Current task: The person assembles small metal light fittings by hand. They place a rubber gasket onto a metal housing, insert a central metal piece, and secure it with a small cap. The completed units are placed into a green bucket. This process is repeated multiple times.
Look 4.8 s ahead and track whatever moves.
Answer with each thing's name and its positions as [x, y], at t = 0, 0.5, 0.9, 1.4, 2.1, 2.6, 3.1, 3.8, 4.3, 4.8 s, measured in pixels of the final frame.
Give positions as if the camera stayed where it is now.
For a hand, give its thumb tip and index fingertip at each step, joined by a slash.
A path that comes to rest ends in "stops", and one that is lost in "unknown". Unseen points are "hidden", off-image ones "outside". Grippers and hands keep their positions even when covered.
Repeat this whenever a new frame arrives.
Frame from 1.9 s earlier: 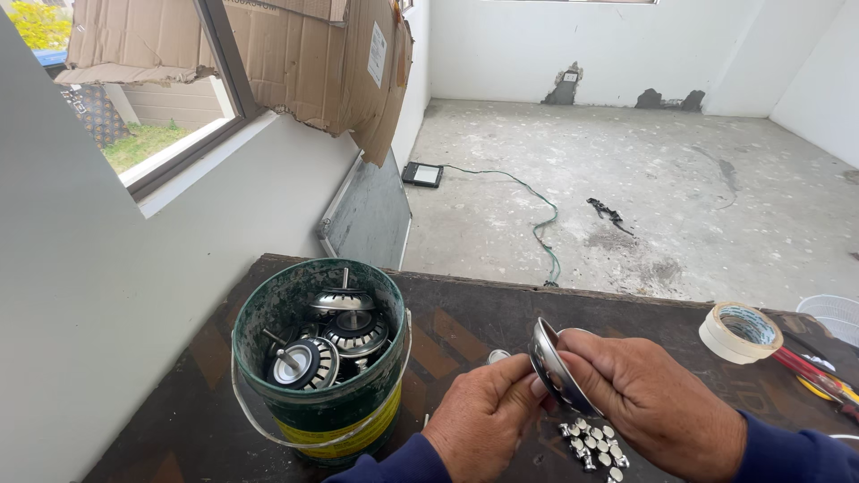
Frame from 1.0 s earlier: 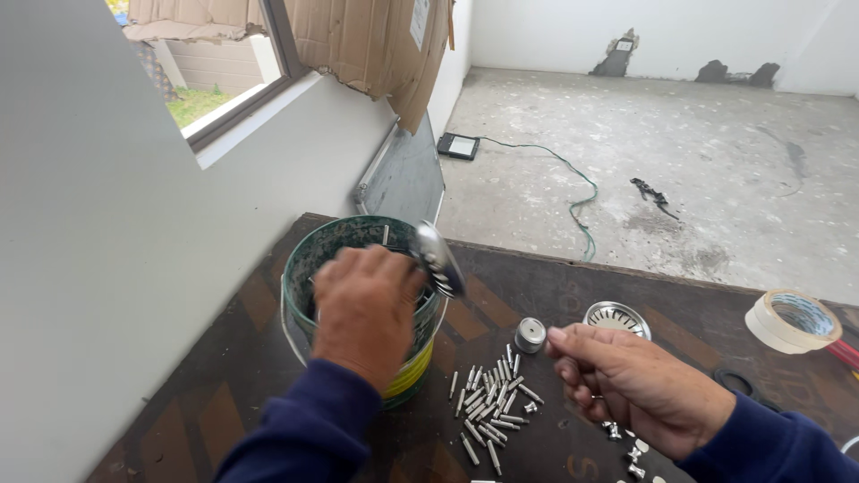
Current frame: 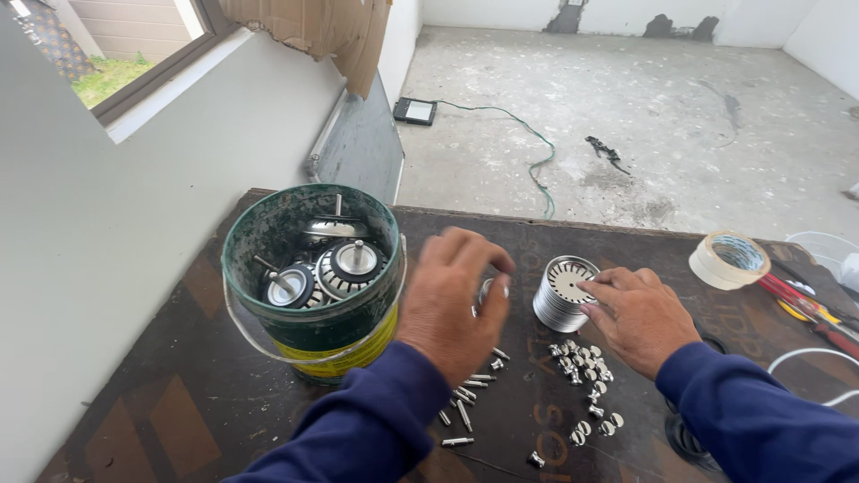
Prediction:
slotted steel strainer housing: [573, 280] [569, 276] [459, 334] [435, 356] [456, 345] [464, 341] [484, 338] [485, 336] [457, 331] [458, 327]
black rubber gasket ring: hidden hidden [667, 332] [667, 332] [676, 344] [598, 301] [463, 334] [475, 327] [445, 314] [448, 303]
left hand: [500, 283]/[501, 270] [504, 304]/[506, 305] [435, 293]/[472, 303] [407, 333]/[446, 330] [427, 309]/[461, 330] [463, 317]/[476, 317] [433, 282]/[502, 294] [462, 280]/[502, 292] [429, 288]/[473, 294] [429, 286]/[472, 296]
right hand: [586, 311]/[583, 286] [579, 308]/[582, 300] [477, 352]/[475, 329] [587, 361]/[592, 357] [678, 365]/[690, 362] [596, 327]/[607, 315] [502, 367]/[496, 299] [505, 323]/[502, 285] [508, 308]/[510, 300] [503, 305]/[504, 298]

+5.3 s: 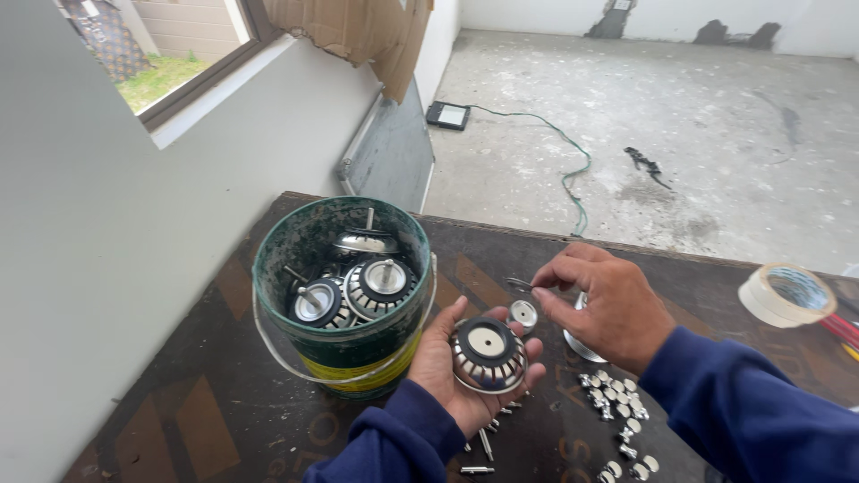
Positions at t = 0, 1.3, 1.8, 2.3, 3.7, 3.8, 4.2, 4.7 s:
slotted steel strainer housing: [487, 354] [523, 361] [528, 366] [527, 366] [521, 364] [519, 364] [500, 365] [490, 363]
black rubber gasket ring: [486, 342] [531, 366] [535, 370] [533, 370] [527, 364] [525, 364] [501, 362] [490, 360]
round metal washer disc: [519, 283] [527, 352] [532, 354] [530, 354] [525, 355] [524, 355] [499, 348] [488, 348]
left hand: [460, 301]/[501, 313] [493, 303]/[542, 310] [511, 308]/[548, 313] [507, 306]/[545, 316] [471, 308]/[538, 313] [470, 308]/[537, 313] [452, 306]/[513, 311] [439, 308]/[500, 311]
right hand: [541, 300]/[543, 289] [530, 399]/[538, 291] [528, 394]/[537, 308] [525, 408]/[530, 328] [539, 422]/[534, 389] [537, 424]/[533, 390] [637, 323]/[628, 311] [529, 404]/[534, 392]

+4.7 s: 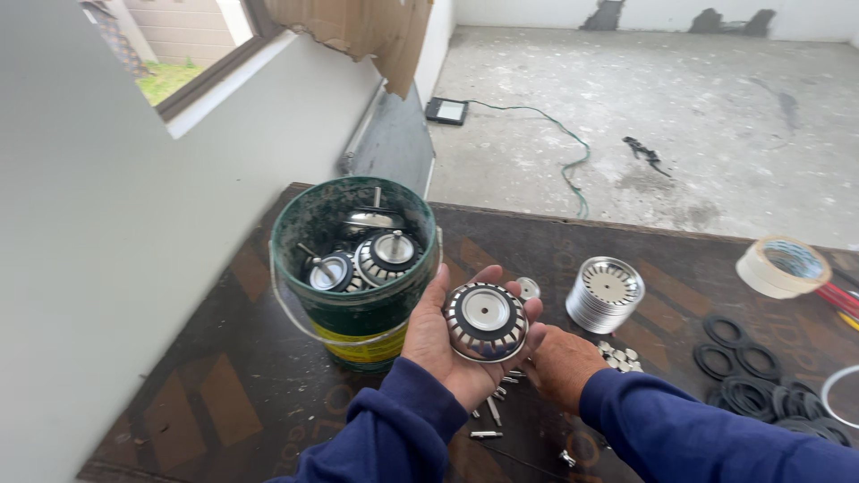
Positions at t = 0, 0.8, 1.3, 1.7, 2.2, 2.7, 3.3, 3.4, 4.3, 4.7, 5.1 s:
slotted steel strainer housing: [486, 321] [508, 323] [517, 328] [519, 339] [569, 288] [630, 226] [532, 236] [538, 239] [543, 255] [548, 262] [564, 271]
black rubber gasket ring: [485, 310] [508, 312] [519, 317] [524, 332] hidden hidden hidden hidden hidden hidden hidden
round metal washer disc: [485, 310] [508, 312] [519, 317] [527, 330] hidden hidden hidden hidden hidden hidden hidden
small metal stem pin: hidden hidden [534, 312] [529, 330] [573, 281] [614, 235] [523, 248] [527, 251] hidden hidden [538, 289]
small metal knob cap: hidden hidden hidden hidden hidden hidden [533, 366] [540, 369] [550, 260] [556, 260] [560, 257]
left hand: [437, 273]/[494, 273] [461, 274]/[518, 279] [473, 279]/[534, 285] [477, 276]/[540, 290] [589, 218]/[572, 223] [571, 260]/[595, 279] [498, 261]/[514, 276] [498, 266]/[515, 277] [505, 267]/[518, 288] [508, 272]/[521, 293] [523, 277]/[536, 297]
right hand: [525, 368]/[530, 358] [544, 351]/[548, 347] [544, 312]/[535, 295] [526, 331]/[530, 316] [583, 313]/[567, 300] [618, 268]/[598, 248] [543, 372]/[530, 348] [552, 386]/[537, 363] [559, 273]/[539, 248] [560, 279]/[549, 252] [560, 272]/[553, 253]

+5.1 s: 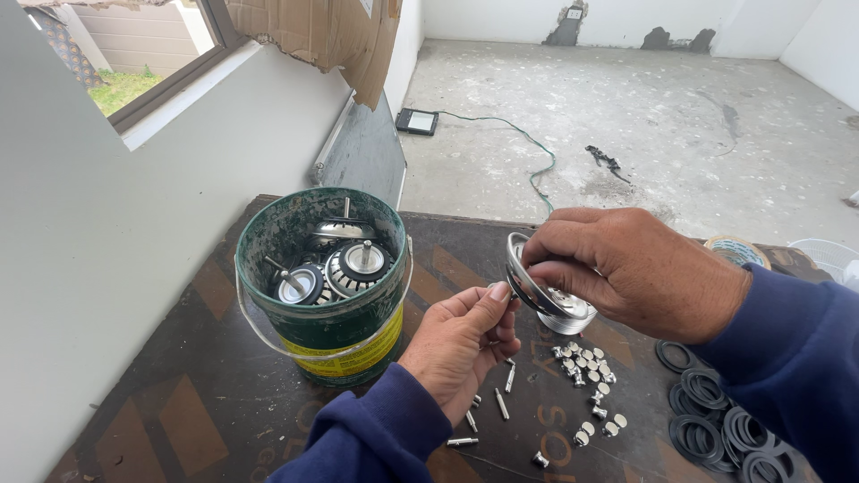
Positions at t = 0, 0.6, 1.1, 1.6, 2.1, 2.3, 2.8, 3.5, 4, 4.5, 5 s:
slotted steel strainer housing: [537, 278] [532, 260] [541, 268] [535, 254] [537, 261] [535, 255] [547, 268] [542, 276] [548, 282] stops
small metal stem pin: [513, 297] [509, 279] hidden hidden hidden hidden hidden hidden hidden hidden hidden
small metal knob cap: [532, 265] [539, 260] [541, 256] [542, 252] [545, 257] [543, 254] hidden hidden hidden [561, 277] hidden
left hand: [498, 285]/[511, 305] [493, 272]/[512, 292] [500, 276]/[516, 294] [498, 269]/[515, 288] [500, 274]/[517, 292] [506, 270]/[524, 290] [516, 276]/[531, 303] [515, 287]/[528, 314] [523, 289]/[533, 324] [518, 285]/[533, 318] [514, 281]/[527, 316]
right hand: [532, 279]/[525, 261] [557, 272]/[536, 253] [536, 266]/[543, 258] [558, 270]/[541, 245] [549, 273]/[528, 242] [553, 269]/[530, 244] [566, 281]/[540, 265] [549, 290]/[532, 280] [543, 291]/[566, 284] [576, 286]/[543, 255] [565, 282]/[564, 289]

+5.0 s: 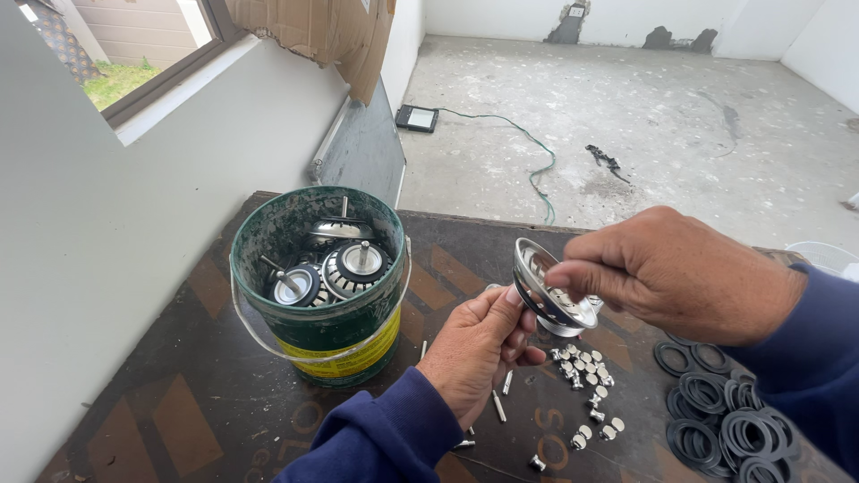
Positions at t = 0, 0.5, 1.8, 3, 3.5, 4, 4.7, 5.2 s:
slotted steel strainer housing: [550, 284] [544, 294] [548, 304] [549, 296] [582, 266] [583, 237] [302, 238] [302, 238]
black rubber gasket ring: hidden hidden hidden [534, 297] [552, 266] [568, 237] [292, 235] [292, 235]
round metal washer disc: hidden hidden hidden [522, 314] [533, 299] [543, 283] hidden hidden
small metal stem pin: hidden hidden hidden hidden hidden [551, 239] [277, 226] [277, 226]
left hand: [515, 285]/[527, 320] [514, 290]/[526, 326] [514, 306]/[527, 343] [525, 316]/[513, 316] [545, 312]/[546, 342] [535, 272]/[533, 277] [249, 195]/[225, 185] [509, 265]/[487, 299]
right hand: [565, 287]/[565, 293] [548, 293]/[555, 295] [554, 315]/[542, 296] [543, 306]/[527, 328] [560, 311]/[548, 330] [579, 286]/[539, 302] [534, 372]/[533, 364] [567, 331]/[579, 318]

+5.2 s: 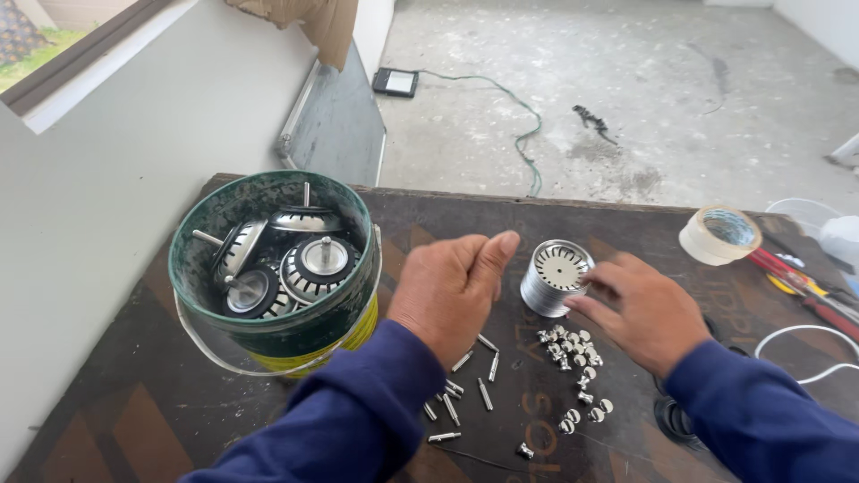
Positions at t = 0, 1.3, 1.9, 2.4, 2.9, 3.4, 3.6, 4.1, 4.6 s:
slotted steel strainer housing: [562, 266] [479, 297] [483, 321] [503, 308] [494, 301] [478, 307] [483, 308] [484, 312] [477, 319]
black rubber gasket ring: hidden [719, 339] [693, 320] [504, 301] [495, 290] [476, 296] [483, 296] [487, 300] [480, 308]
left hand: [509, 244]/[485, 282] [447, 271]/[488, 282] [450, 269]/[494, 281] [445, 255]/[518, 245] [435, 258]/[490, 244] [413, 263]/[471, 252] [423, 265]/[480, 255] [429, 269]/[486, 260] [419, 277]/[480, 267]
right hand: [576, 304]/[589, 288] [703, 356]/[716, 320] [669, 333]/[696, 302] [500, 344]/[487, 262] [542, 217]/[550, 200] [509, 252]/[504, 243] [506, 249]/[511, 242] [509, 246]/[513, 245] [513, 239]/[515, 237]

